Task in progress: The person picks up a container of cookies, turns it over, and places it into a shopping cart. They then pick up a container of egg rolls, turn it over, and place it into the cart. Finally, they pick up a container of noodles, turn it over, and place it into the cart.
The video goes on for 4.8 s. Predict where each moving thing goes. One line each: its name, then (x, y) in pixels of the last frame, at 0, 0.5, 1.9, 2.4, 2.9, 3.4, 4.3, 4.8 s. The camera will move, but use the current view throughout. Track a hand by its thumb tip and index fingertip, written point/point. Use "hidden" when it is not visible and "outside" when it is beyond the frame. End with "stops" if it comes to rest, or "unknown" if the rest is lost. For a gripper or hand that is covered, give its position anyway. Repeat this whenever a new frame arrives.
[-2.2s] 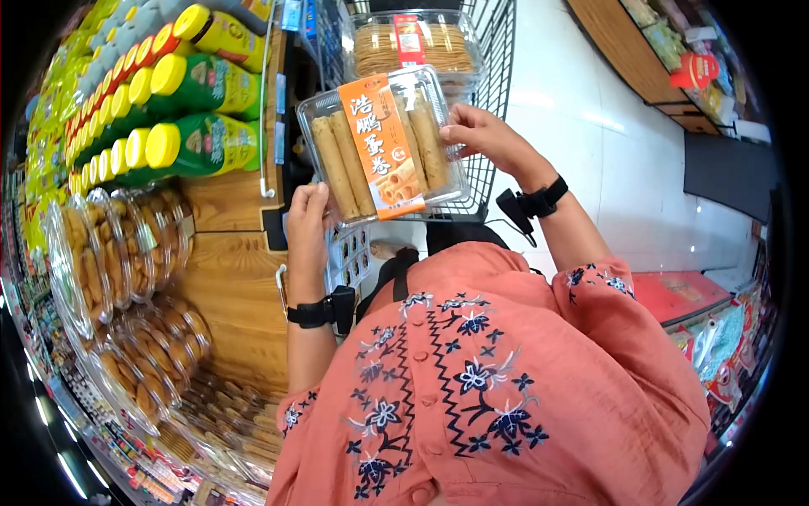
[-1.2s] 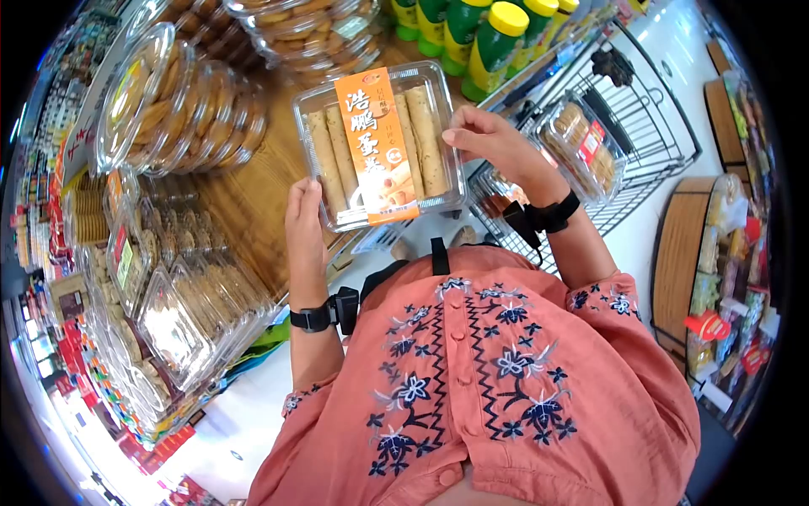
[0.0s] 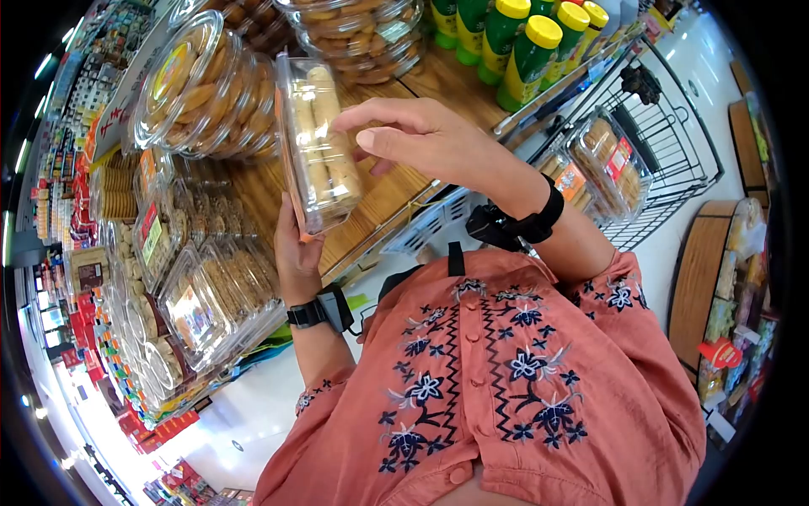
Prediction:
clear egg roll box with orange label: (317, 145) (318, 171) (322, 197) (312, 192) stops
clear egg roll box with orange label: (565, 181) (565, 181) (565, 181) (565, 181) (565, 181) (565, 181) (564, 198) (580, 192)
left hand: (287, 197)/(306, 181) (275, 221)/(286, 208) (290, 230)/(290, 227) (299, 196)/(307, 190) (430, 151)/(436, 155) (536, 174)/(528, 166) (534, 179)/(523, 169) (556, 165)/(553, 170)
right hand: (364, 137)/(341, 133) (368, 145)/(355, 135) (358, 176)/(354, 174) (403, 150)/(398, 156) (521, 163)/(513, 167) (578, 214)/(573, 215) (580, 223)/(574, 225) (598, 226)/(594, 224)

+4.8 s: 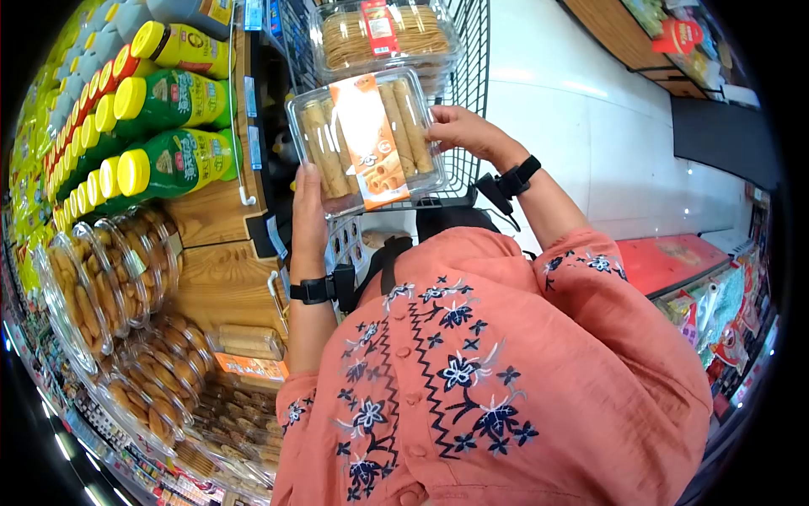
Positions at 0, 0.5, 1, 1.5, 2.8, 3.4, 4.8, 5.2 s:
clear egg roll box with orange label: (365, 140) (308, 195) (260, 263) (239, 313) (219, 373) (206, 414) (241, 384) (241, 380)
left hand: (310, 166)/(324, 155) (257, 248)/(265, 215) (226, 319)/(235, 279) (224, 362)/(225, 324) (232, 399)/(230, 376) (252, 412)/(237, 399) (259, 413)/(257, 398) (257, 412)/(256, 396)
right hand: (426, 133)/(421, 133) (380, 174)/(394, 168) (310, 230)/(326, 221) (269, 286)/(283, 276) (206, 369)/(216, 357) (187, 427)/(186, 425) (237, 368)/(244, 358) (237, 367)/(242, 356)

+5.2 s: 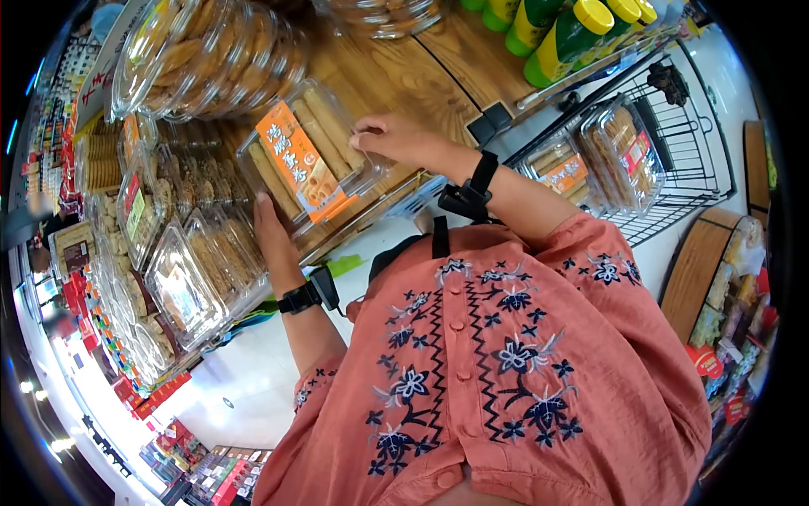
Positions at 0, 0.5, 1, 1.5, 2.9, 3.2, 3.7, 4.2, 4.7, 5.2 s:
clear egg roll box with orange label: (560, 173) (560, 173) (560, 173) (560, 173) (557, 175) (567, 186) (583, 178) (537, 137) (482, 117) (460, 114)
left hand: (260, 195)/(270, 185) (268, 198)/(262, 193) (261, 203)/(250, 196) (425, 138)/(428, 134) (547, 167)/(539, 171) (549, 151)/(539, 145) (576, 143)/(570, 135) (501, 107)/(498, 93) (409, 104)/(419, 88) (379, 109)/(390, 89)
right hand: (351, 142)/(355, 143) (366, 140)/(375, 142) (374, 137)/(379, 140) (516, 130)/(504, 138) (572, 201)/(567, 202) (588, 218)/(581, 214) (614, 222)/(616, 230) (597, 183)/(601, 193) (567, 150)/(575, 159) (553, 139)/(560, 147)

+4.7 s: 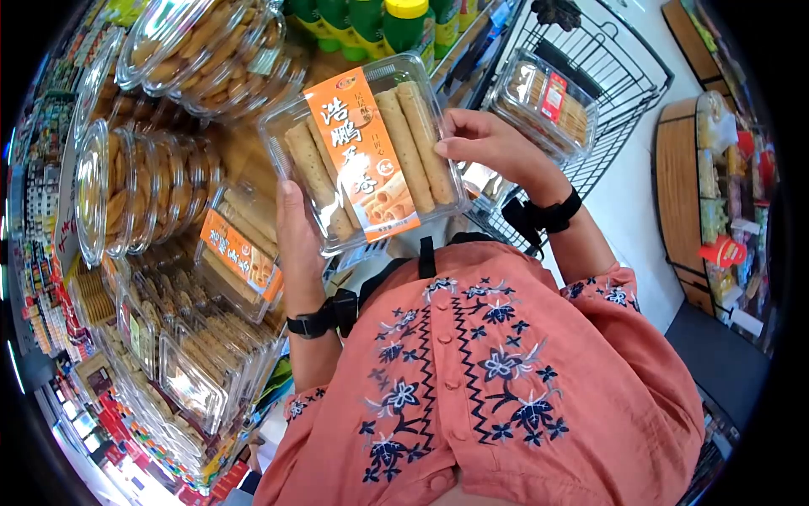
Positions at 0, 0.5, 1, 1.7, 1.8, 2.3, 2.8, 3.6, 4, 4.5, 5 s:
clear egg roll box with orange label: (363, 153) (338, 163) (278, 169) (196, 209) (194, 211) (217, 236) (235, 230) (278, 207) (376, 141) (418, 122) (282, 192)
left hand: (284, 180)/(300, 155) (261, 197)/(276, 168) (208, 216)/(233, 182) (166, 262)/(189, 229) (163, 265)/(188, 233) (174, 288)/(187, 253) (192, 295)/(196, 263) (215, 260)/(224, 229) (296, 173)/(302, 156) (345, 149)/(344, 138) (229, 252)/(236, 229)
right hand: (440, 146)/(457, 148) (416, 145)/(432, 147) (341, 118)/(349, 122) (213, 168)/(200, 167) (216, 167)/(204, 166) (247, 189)/(243, 182) (272, 193)/(259, 182) (339, 168)/(321, 159) (461, 117)/(433, 101) (495, 103)/(472, 93) (337, 152)/(322, 141)

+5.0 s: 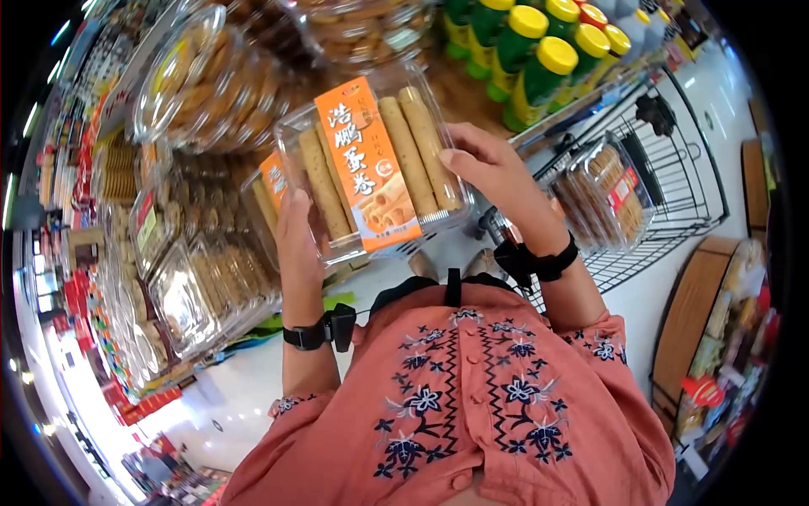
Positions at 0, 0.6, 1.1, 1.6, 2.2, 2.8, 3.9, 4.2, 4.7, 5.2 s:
clear egg roll box with orange label: (372, 163) (291, 186) (296, 191) (297, 192) (276, 188) stops
clear egg roll box with orange label: (545, 216) (545, 216) (545, 216) (545, 216) (545, 216) (545, 216) (547, 221) (569, 232) (575, 223) (480, 176)
left hand: (295, 192)/(310, 175) (238, 222)/(246, 211) (242, 224)/(251, 214) (239, 225)/(242, 219) (369, 184)/(385, 173) (513, 180)/(509, 183) (525, 197)/(518, 200) (520, 195)/(517, 198) (532, 170)/(537, 169) (411, 149)/(432, 143)
right hand: (445, 156)/(432, 138) (318, 165)/(324, 168) (324, 175)/(327, 169) (324, 175)/(329, 169) (477, 177)/(465, 181) (569, 239)/(565, 241) (553, 241)/(551, 241) (580, 257)/(576, 254) (608, 252)/(604, 255) (548, 190)/(550, 201)

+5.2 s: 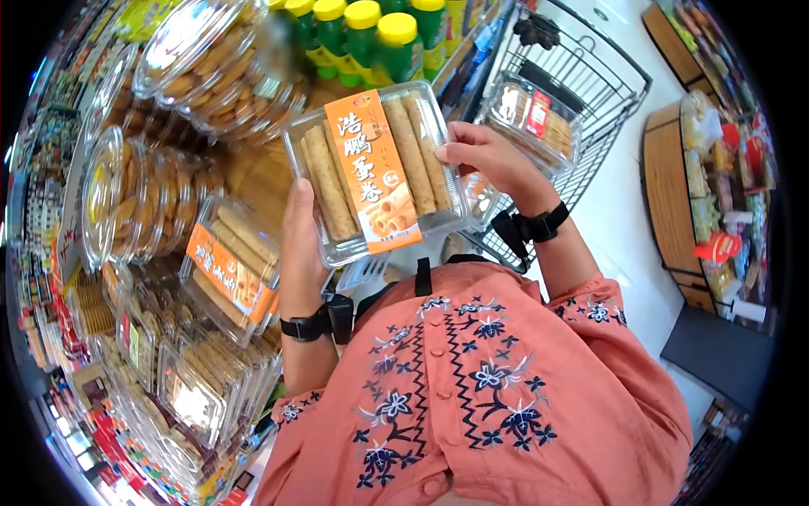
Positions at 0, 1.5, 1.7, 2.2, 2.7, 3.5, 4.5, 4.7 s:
clear egg roll box with orange label: (374, 171) (285, 129) (275, 131) (269, 149) (276, 159) (260, 175) (206, 265) (209, 270)
left hand: (302, 179)/(324, 165) (213, 188)/(241, 158) (210, 200)/(237, 164) (193, 204)/(210, 173) (184, 228)/(209, 186) (166, 287)/(194, 235) (168, 337)/(175, 307) (174, 340)/(178, 311)
right hand: (442, 149)/(451, 157) (342, 69)/(325, 54) (331, 71)/(311, 54) (334, 90)/(317, 84) (339, 103)/(319, 96) (310, 108)/(291, 114) (211, 227)/(211, 220) (217, 232)/(218, 224)

